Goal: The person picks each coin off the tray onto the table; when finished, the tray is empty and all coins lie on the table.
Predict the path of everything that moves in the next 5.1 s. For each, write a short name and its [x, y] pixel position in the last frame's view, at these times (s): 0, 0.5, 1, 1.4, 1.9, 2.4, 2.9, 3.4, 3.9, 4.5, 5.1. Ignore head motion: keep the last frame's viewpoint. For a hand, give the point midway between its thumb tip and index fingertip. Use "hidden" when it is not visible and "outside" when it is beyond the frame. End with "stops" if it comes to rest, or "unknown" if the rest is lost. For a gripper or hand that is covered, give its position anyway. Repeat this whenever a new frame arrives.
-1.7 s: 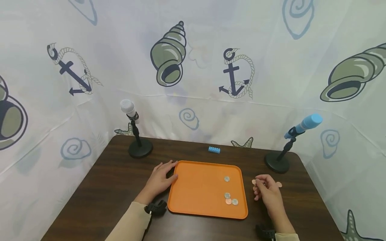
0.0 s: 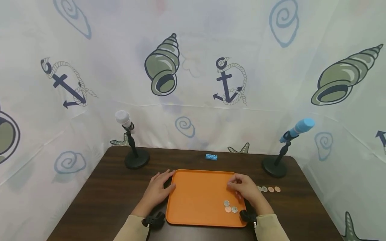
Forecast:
silver coin: [232, 186] [237, 185] [257, 189] [272, 193] [263, 197] [260, 196] stops
right hand: [223, 184] [231, 184] [249, 191] [266, 193] [261, 197] [258, 196] [257, 195] [237, 198] [227, 206] [230, 206] [250, 195]

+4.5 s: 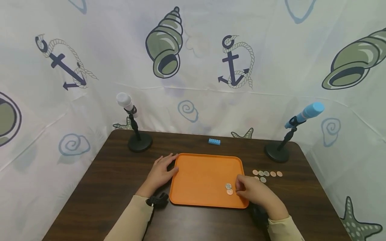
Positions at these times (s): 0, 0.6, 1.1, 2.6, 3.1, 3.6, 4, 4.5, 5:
silver coin: [229, 186] [229, 186] [229, 186] [229, 186] [229, 186] [228, 186] [241, 181] [256, 176] [273, 170]
right hand: [232, 191] [252, 181] [267, 176] [274, 177] [252, 173] [222, 188] [221, 188] [224, 179] [268, 171]

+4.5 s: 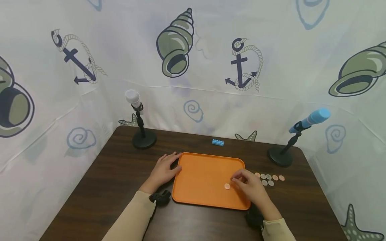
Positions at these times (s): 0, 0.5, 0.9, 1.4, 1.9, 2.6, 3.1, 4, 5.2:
silver coin: [259, 178] [276, 173] [280, 181] [279, 182] [280, 182] [278, 183] [278, 183] [278, 183] hidden
copper coin: [227, 186] [227, 186] [227, 186] [227, 186] [227, 186] [227, 186] [227, 186] [229, 185] [253, 173]
right hand: [227, 180] [271, 174] [277, 179] [274, 183] [276, 182] [275, 179] [249, 175] [221, 185] [252, 173]

